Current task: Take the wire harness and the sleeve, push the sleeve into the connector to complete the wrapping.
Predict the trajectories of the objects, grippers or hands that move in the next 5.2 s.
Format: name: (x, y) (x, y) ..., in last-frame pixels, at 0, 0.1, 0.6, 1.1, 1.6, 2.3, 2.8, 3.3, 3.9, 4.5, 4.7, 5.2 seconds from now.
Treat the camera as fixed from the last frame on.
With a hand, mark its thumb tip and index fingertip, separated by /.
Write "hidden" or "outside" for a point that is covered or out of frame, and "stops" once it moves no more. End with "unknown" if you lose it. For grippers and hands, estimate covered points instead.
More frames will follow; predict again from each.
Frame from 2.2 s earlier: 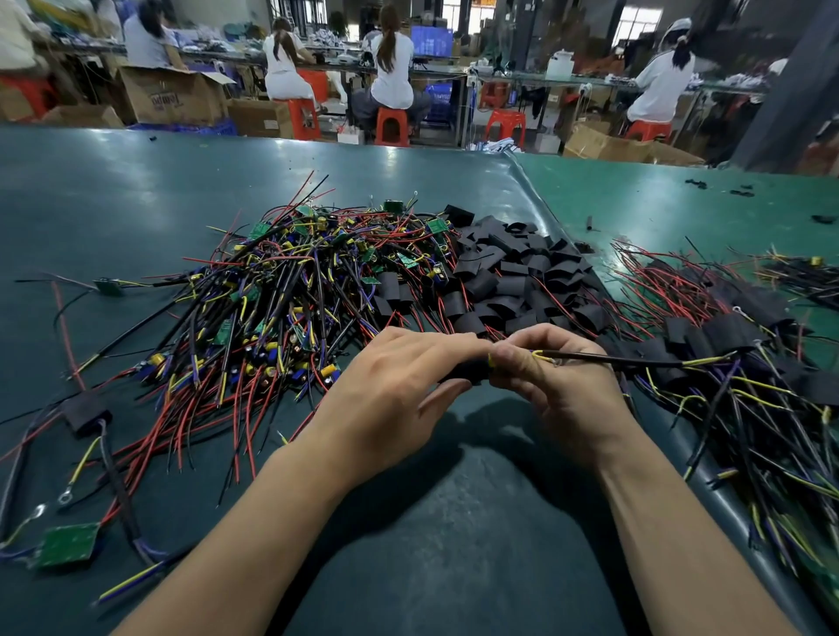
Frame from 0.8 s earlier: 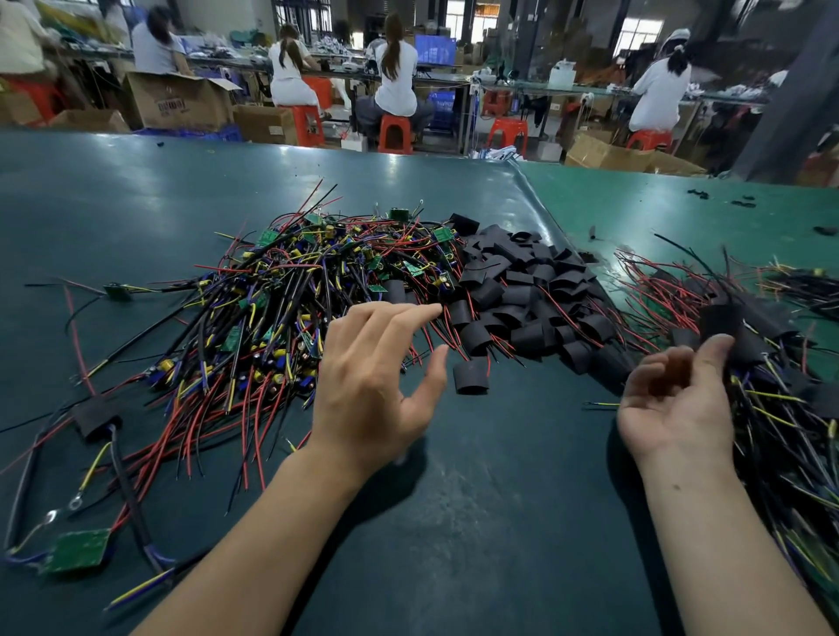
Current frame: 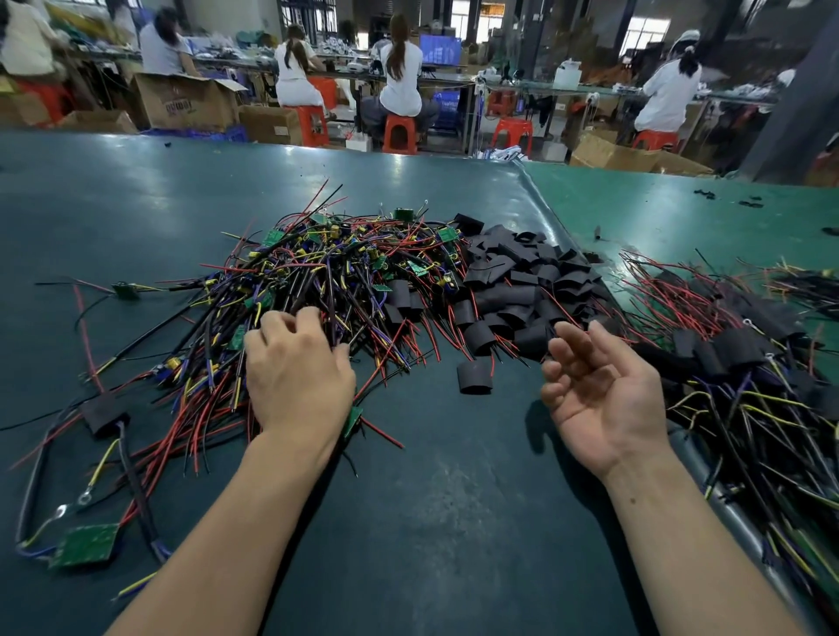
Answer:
wire harness with circuit board: hidden hidden hidden hidden hidden (461, 334) (595, 338) (562, 340) (585, 348) (616, 345) (607, 348) (603, 346)
black rubber sleeve: (475, 378) (475, 378) (475, 378) (475, 378) (475, 378) (475, 378) (472, 396) (469, 412) (438, 364) (431, 360) (441, 362) (441, 361)
left hand: (334, 340)/(310, 318) (320, 331)/(302, 316) (374, 312)/(375, 303) (321, 336)/(310, 301) (286, 314)/(266, 307) (448, 341)/(451, 333) (502, 414)/(493, 368) (465, 412)/(480, 392) (444, 379)/(448, 335) (438, 375)/(443, 324) (445, 379)/(451, 323) (446, 376)/(452, 318)
right hand: (582, 322)/(552, 327) (576, 324)/(550, 328) (532, 341)/(514, 340) (516, 352)/(501, 348) (516, 353)/(501, 348) (479, 363)/(521, 295) (624, 310)/(610, 331) (558, 323)/(563, 326) (539, 342)/(551, 328) (565, 332)/(583, 322) (558, 335)/(574, 327) (556, 334)/(571, 324)

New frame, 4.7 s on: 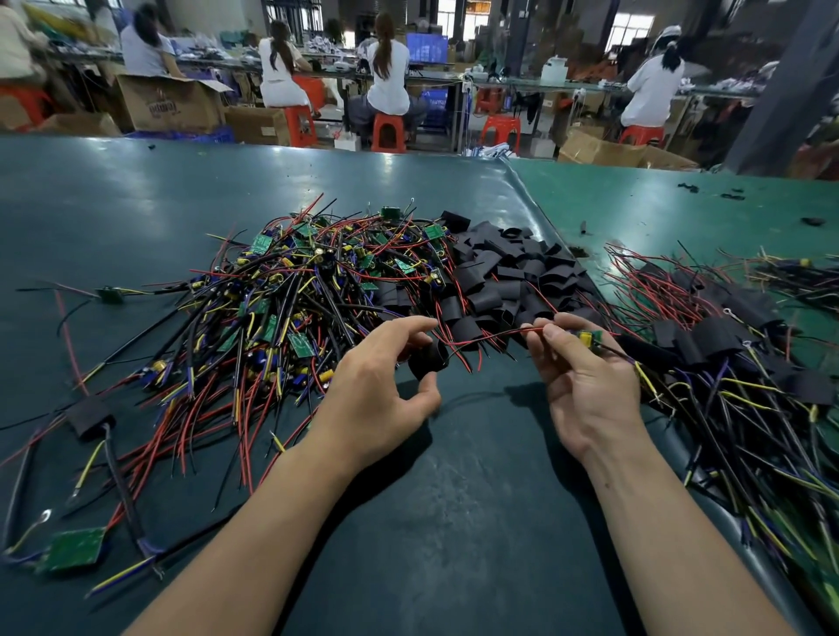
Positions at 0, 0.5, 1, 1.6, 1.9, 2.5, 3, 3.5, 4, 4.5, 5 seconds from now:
wire harness with circuit board: (589, 340) (585, 337) (574, 336) (504, 355) (484, 355) (480, 356) (472, 357) (480, 356) (487, 339) (468, 335) (471, 335)
black rubber sleeve: (427, 358) (427, 357) (419, 351) (449, 369) (455, 366) (458, 372) (447, 364) (453, 366) (458, 346) (441, 334) (448, 336)
left hand: (432, 375)/(436, 319) (432, 372)/(437, 314) (424, 368)/(428, 312) (450, 384)/(461, 331) (457, 382)/(462, 328) (460, 386)/(465, 338) (450, 378)/(451, 340) (458, 379)/(459, 336) (451, 356)/(430, 318) (445, 336)/(432, 320) (450, 337)/(444, 320)
right hand: (542, 328)/(556, 320) (540, 327)/(554, 317) (530, 330)/(540, 323) (493, 333)/(478, 345) (493, 336)/(486, 326) (490, 346)/(487, 346) (480, 351)/(482, 355) (494, 343)/(481, 343) (503, 329)/(508, 343) (485, 336)/(490, 337) (485, 336)/(485, 337)

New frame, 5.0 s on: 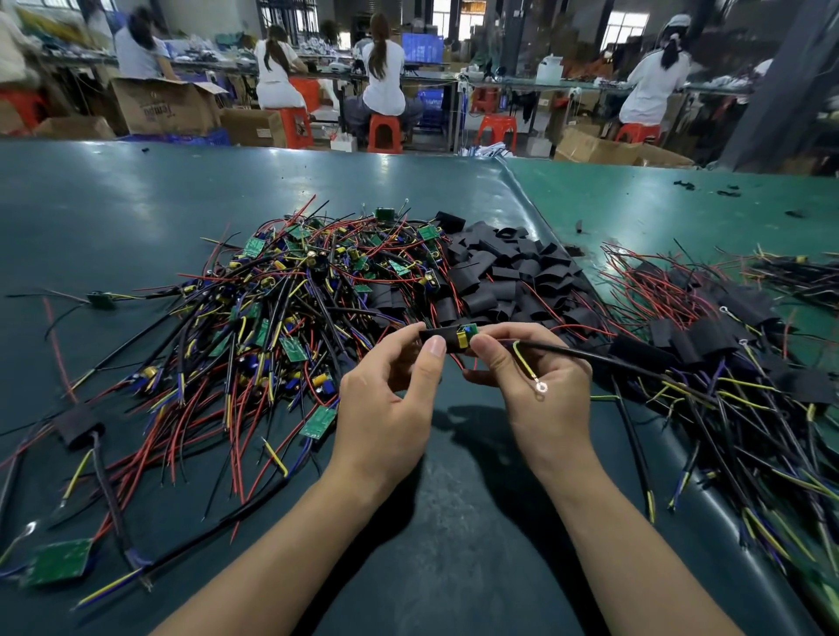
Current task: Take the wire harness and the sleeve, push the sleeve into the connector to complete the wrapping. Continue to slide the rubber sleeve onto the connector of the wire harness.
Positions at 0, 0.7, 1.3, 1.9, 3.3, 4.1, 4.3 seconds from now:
wire harness with circuit board: (464, 337) (463, 347) (467, 348) (532, 333) hidden hidden hidden
black rubber sleeve: (440, 338) (446, 338) (452, 348) (516, 329) hidden hidden hidden
wire harness with circuit board: hidden hidden hidden hidden (466, 358) (598, 318) (597, 327)
left hand: (442, 340)/(437, 322) (441, 349)/(439, 313) (430, 340)/(446, 328) (465, 363)/(471, 323) (474, 403)/(452, 412) (461, 386)/(444, 399) (453, 389)/(440, 400)
right hand: (478, 338)/(479, 339) (463, 351)/(468, 352) (465, 355)/(468, 352) (493, 329)/(496, 328) (447, 380)/(468, 295) (621, 306)/(616, 289) (672, 319)/(637, 316)

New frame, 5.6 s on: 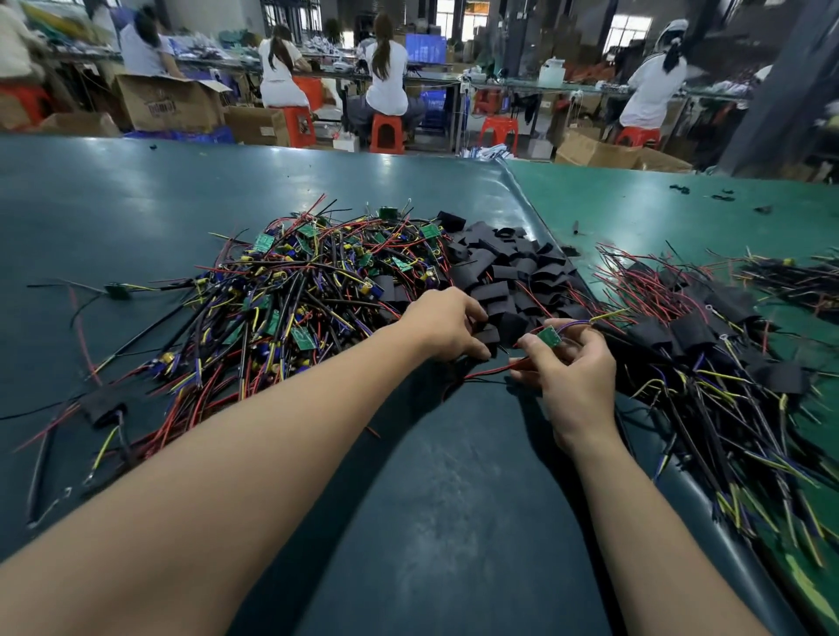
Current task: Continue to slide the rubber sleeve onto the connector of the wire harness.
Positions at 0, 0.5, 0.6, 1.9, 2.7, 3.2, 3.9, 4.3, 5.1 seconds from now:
wire harness with circuit board: (548, 338) (561, 335) (570, 338) (548, 328) (532, 330) (539, 320) (537, 320) (537, 331) (551, 332)
black rubber sleeve: (485, 336) (493, 355) (492, 358) (410, 379) (397, 367) (404, 375) (415, 394) stops
left hand: (492, 356)/(486, 320) (487, 367)/(485, 361) (478, 363)/(484, 360) (426, 392)/(415, 337) (414, 377)/(407, 329) (418, 384)/(415, 337) (426, 403)/(426, 369) (426, 403)/(428, 372) (425, 396)/(430, 364)
right hand: (526, 335)/(545, 326) (537, 332)/(554, 323) (547, 332)/(560, 322) (516, 326)/(535, 316) (497, 335)/(515, 315) (508, 323)/(521, 308) (507, 312)/(496, 309) (497, 334)/(497, 319) (506, 339)/(508, 317)

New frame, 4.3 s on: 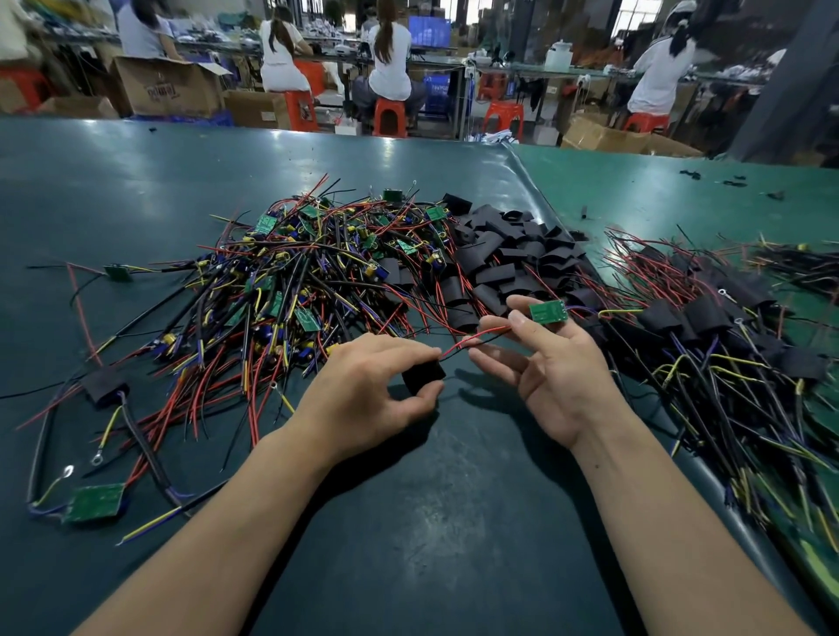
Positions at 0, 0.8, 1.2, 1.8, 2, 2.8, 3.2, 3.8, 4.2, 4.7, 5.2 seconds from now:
wire harness with circuit board: (548, 312) (564, 313) (499, 336) (471, 345) (461, 342) (457, 345) (464, 338) (467, 333) (470, 339) (464, 336) (472, 335)
black rubber sleeve: (422, 376) (419, 370) (425, 361) (423, 354) (428, 355) (433, 355) (435, 343) (441, 330) stops
left hand: (434, 385)/(436, 354) (433, 378)/(438, 346) (440, 373)/(441, 327) (436, 366)/(441, 320) (436, 368)/(446, 322) (444, 366)/(453, 317) (455, 353)/(413, 309) (426, 333)/(422, 299) (431, 341)/(434, 305) (423, 336)/(420, 299) (417, 331)/(425, 320)
right hand: (506, 316)/(507, 300) (517, 321)/(519, 297) (510, 303)/(462, 321) (488, 314)/(469, 330) (476, 335)/(471, 323) (470, 343)/(475, 344) (478, 333)/(483, 333) (472, 338)/(474, 316) (475, 344)/(475, 326) (466, 340)/(476, 320) (471, 342)/(481, 325)

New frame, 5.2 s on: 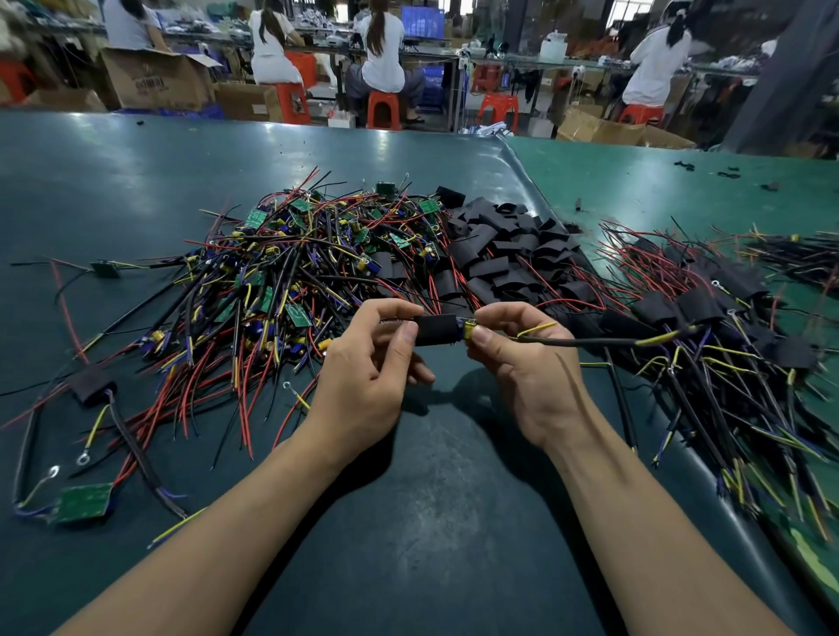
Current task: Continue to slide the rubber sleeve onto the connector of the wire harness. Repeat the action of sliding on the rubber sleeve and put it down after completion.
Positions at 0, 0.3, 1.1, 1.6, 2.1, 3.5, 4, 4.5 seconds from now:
wire harness with circuit board: (467, 329) (463, 333) (442, 339) (434, 338) (465, 318) (456, 321) (455, 323) (655, 287)
black rubber sleeve: (437, 329) (434, 329) (419, 339) (408, 338) (444, 313) (435, 314) (434, 317) (639, 281)
left hand: (411, 325)/(419, 314) (413, 322)/(422, 301) (398, 311)/(418, 326) (415, 322)/(428, 306) (440, 336)/(414, 292) (461, 353)/(424, 290) (451, 354)/(428, 296) (452, 356)/(457, 327)
right hand: (466, 336)/(476, 319) (463, 337)/(470, 318) (446, 344)/(449, 331) (434, 346)/(443, 326) (467, 322)/(476, 315) (462, 327)/(459, 312) (440, 336)/(456, 313) (638, 287)/(663, 290)

